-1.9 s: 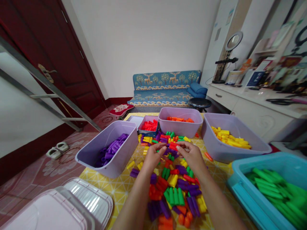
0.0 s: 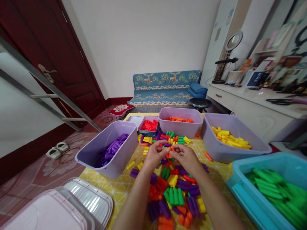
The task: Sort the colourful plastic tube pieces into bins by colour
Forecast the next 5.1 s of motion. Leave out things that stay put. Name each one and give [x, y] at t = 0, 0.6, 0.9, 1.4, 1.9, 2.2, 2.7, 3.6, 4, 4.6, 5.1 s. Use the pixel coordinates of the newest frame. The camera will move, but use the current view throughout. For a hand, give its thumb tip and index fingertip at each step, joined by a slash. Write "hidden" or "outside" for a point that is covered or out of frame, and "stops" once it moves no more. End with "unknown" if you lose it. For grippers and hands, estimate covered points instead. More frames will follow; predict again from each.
orange tube piece: [170, 152] [173, 164] [177, 123] hidden hidden hidden hidden hidden hidden hidden hidden
yellow tube piece: hidden hidden hidden hidden hidden hidden hidden hidden hidden [179, 153] [238, 140]
left hand: [171, 149]/[169, 144] [163, 144]/[162, 144] [164, 145]/[163, 145] [160, 155]/[157, 144] [167, 159]/[171, 145] [169, 158]/[174, 147] [171, 150]/[172, 147] [113, 139]/[118, 133] [156, 142]/[160, 142] [173, 161]/[172, 156] [171, 158]/[172, 153]
right hand: [170, 152]/[171, 150] [174, 163]/[173, 161] [181, 141]/[183, 135] [177, 156]/[179, 144] [174, 161]/[170, 148] [171, 155]/[169, 150] [175, 147]/[174, 148] [177, 147]/[175, 146] [177, 159]/[169, 155] [177, 154]/[177, 147] [186, 143]/[186, 141]

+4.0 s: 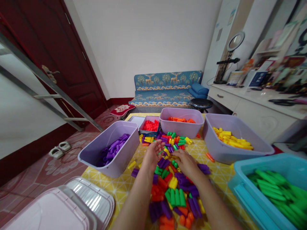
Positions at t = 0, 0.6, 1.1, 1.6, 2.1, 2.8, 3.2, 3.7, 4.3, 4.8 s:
yellow tube piece: hidden [180, 153] [239, 140] hidden hidden hidden hidden hidden hidden hidden
purple tube piece: hidden hidden hidden hidden [177, 156] [182, 152] [171, 147] hidden hidden hidden
left hand: [158, 142]/[161, 142] [174, 161]/[173, 157] [172, 158]/[173, 153] [158, 153]/[155, 145] [171, 160]/[168, 146] [177, 158]/[176, 148] [175, 150]/[176, 147] [115, 136]/[121, 128] [169, 157]/[168, 144] [171, 158]/[174, 151]
right hand: [178, 159]/[170, 155] [178, 155]/[178, 147] [188, 144]/[187, 141] [181, 153]/[181, 146] [174, 158]/[173, 148] [176, 153]/[176, 150] [175, 148]/[175, 142] [177, 147]/[176, 144] [177, 154]/[178, 143] [174, 154]/[173, 148]

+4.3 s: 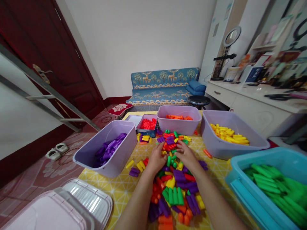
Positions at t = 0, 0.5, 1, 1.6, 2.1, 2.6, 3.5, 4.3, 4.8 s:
red tube piece: [166, 147] [168, 149] [175, 147] [173, 152] [170, 157] [160, 139] [145, 113] stops
orange tube piece: hidden hidden hidden hidden [165, 146] [165, 146] [165, 153] [169, 148] [177, 158]
left hand: [167, 155]/[165, 143] [169, 156]/[172, 149] [172, 148]/[171, 142] [174, 151]/[172, 146] [172, 158]/[171, 151] [151, 136]/[143, 126] [167, 155]/[170, 152] [168, 150]/[168, 146] [167, 148]/[168, 148]
right hand: [175, 152]/[176, 141] [172, 152]/[171, 146] [175, 146]/[180, 146] [173, 147]/[174, 149] [170, 154]/[171, 152] [173, 149]/[172, 147] [172, 151]/[172, 149] [172, 148]/[171, 149] [181, 162]/[184, 163]

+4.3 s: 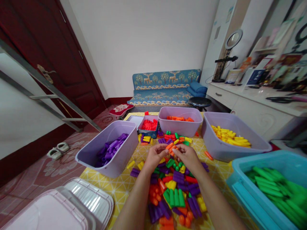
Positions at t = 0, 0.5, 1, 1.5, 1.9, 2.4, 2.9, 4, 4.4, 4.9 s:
orange tube piece: [171, 149] [178, 159] [200, 115] [191, 118] stops
red tube piece: hidden hidden hidden [181, 148] [173, 154] [173, 154] [171, 150] hidden hidden hidden
green tube piece: hidden hidden hidden hidden hidden hidden hidden hidden [175, 165] [174, 154]
green tube piece: hidden hidden hidden hidden hidden hidden hidden hidden [171, 168] [168, 155]
left hand: [170, 151]/[169, 147] [169, 149]/[169, 149] [168, 149]/[168, 148] [170, 156]/[166, 143] [173, 160]/[172, 145] [170, 149]/[171, 149] [175, 154]/[174, 145] [162, 145]/[160, 136] [161, 178]/[162, 160] [172, 160]/[173, 149]
right hand: [173, 149]/[172, 150] [182, 164]/[185, 164] [184, 142]/[184, 138] [180, 154]/[181, 143] [175, 159]/[170, 146] [174, 154]/[174, 148] [173, 150]/[175, 151] [176, 151]/[175, 151] [186, 176]/[179, 161] [175, 158]/[171, 149]

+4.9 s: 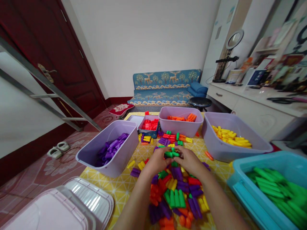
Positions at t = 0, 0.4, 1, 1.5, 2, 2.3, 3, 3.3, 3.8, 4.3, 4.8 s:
green tube piece: [175, 155] [176, 146] [191, 138] [293, 152] hidden hidden hidden hidden hidden hidden hidden
green tube piece: [168, 155] [168, 150] [165, 147] [166, 146] [168, 148] [169, 150] [202, 134] hidden hidden hidden hidden
yellow tube piece: hidden hidden hidden hidden hidden hidden hidden hidden [173, 150] [172, 149] [167, 150]
left hand: [172, 160]/[174, 149] [174, 153]/[176, 150] [169, 149]/[170, 150] [170, 150]/[170, 150] [172, 150]/[170, 152] [171, 151]/[166, 159] [173, 156]/[172, 157] [177, 181]/[179, 168] [165, 157]/[164, 149] [169, 162]/[172, 145] [172, 152]/[171, 147]
right hand: [176, 158]/[172, 149] [174, 151]/[175, 152] [188, 138]/[188, 139] outside/[297, 140] [179, 148]/[180, 154] [170, 156]/[171, 153] [199, 137]/[203, 135] outside/[293, 140] [179, 150]/[177, 141] [177, 161]/[171, 146] [172, 153]/[170, 148]

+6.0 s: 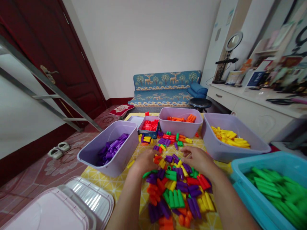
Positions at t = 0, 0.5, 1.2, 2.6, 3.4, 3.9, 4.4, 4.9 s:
purple tube piece: [175, 158] [176, 161] [176, 154] [116, 138] hidden hidden hidden hidden
purple tube piece: hidden hidden hidden hidden hidden [165, 143] [115, 136] hidden
left hand: [158, 169]/[161, 155] [165, 167]/[168, 151] [164, 153]/[170, 144] [110, 138]/[112, 136] [174, 152]/[171, 140] [171, 145]/[166, 135] [124, 136]/[119, 135] [161, 153]/[159, 147]
right hand: [183, 159]/[181, 153] [177, 166]/[170, 154] [175, 157]/[175, 156] [174, 148]/[175, 145] [172, 148]/[172, 146] [173, 146]/[172, 143] [177, 143]/[176, 143] [184, 162]/[181, 154]

